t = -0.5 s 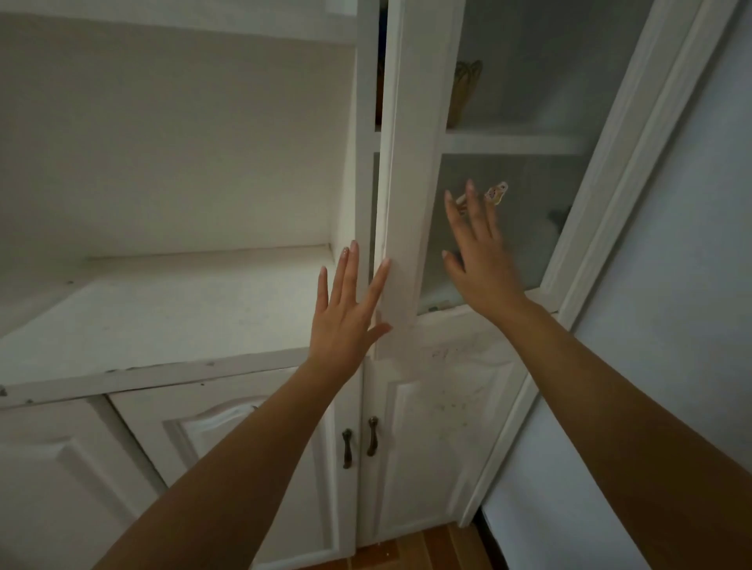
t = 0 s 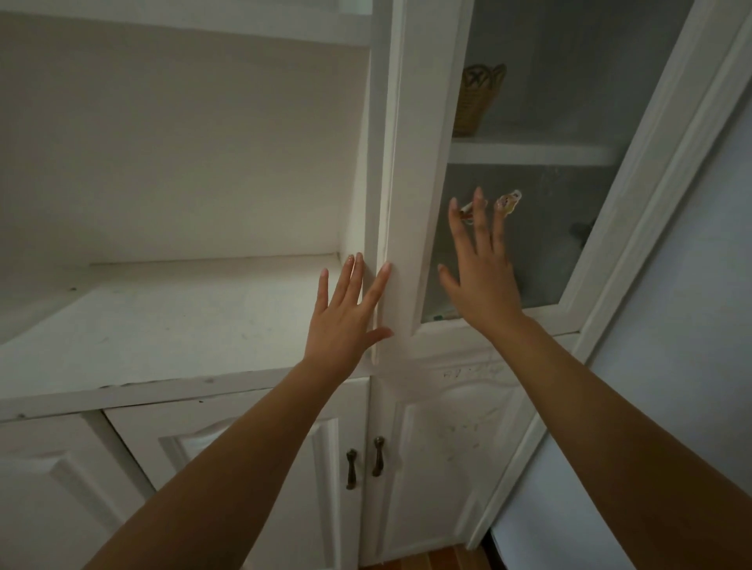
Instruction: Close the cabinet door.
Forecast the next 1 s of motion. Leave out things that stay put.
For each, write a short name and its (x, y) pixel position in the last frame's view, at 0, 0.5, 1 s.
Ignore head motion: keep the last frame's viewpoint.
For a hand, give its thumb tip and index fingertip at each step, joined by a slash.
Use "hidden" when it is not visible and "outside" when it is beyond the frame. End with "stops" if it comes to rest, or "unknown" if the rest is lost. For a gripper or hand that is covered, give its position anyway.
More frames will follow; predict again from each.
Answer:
left hand: (397, 329)/(386, 262) (395, 315)/(383, 254) (391, 314)/(382, 254)

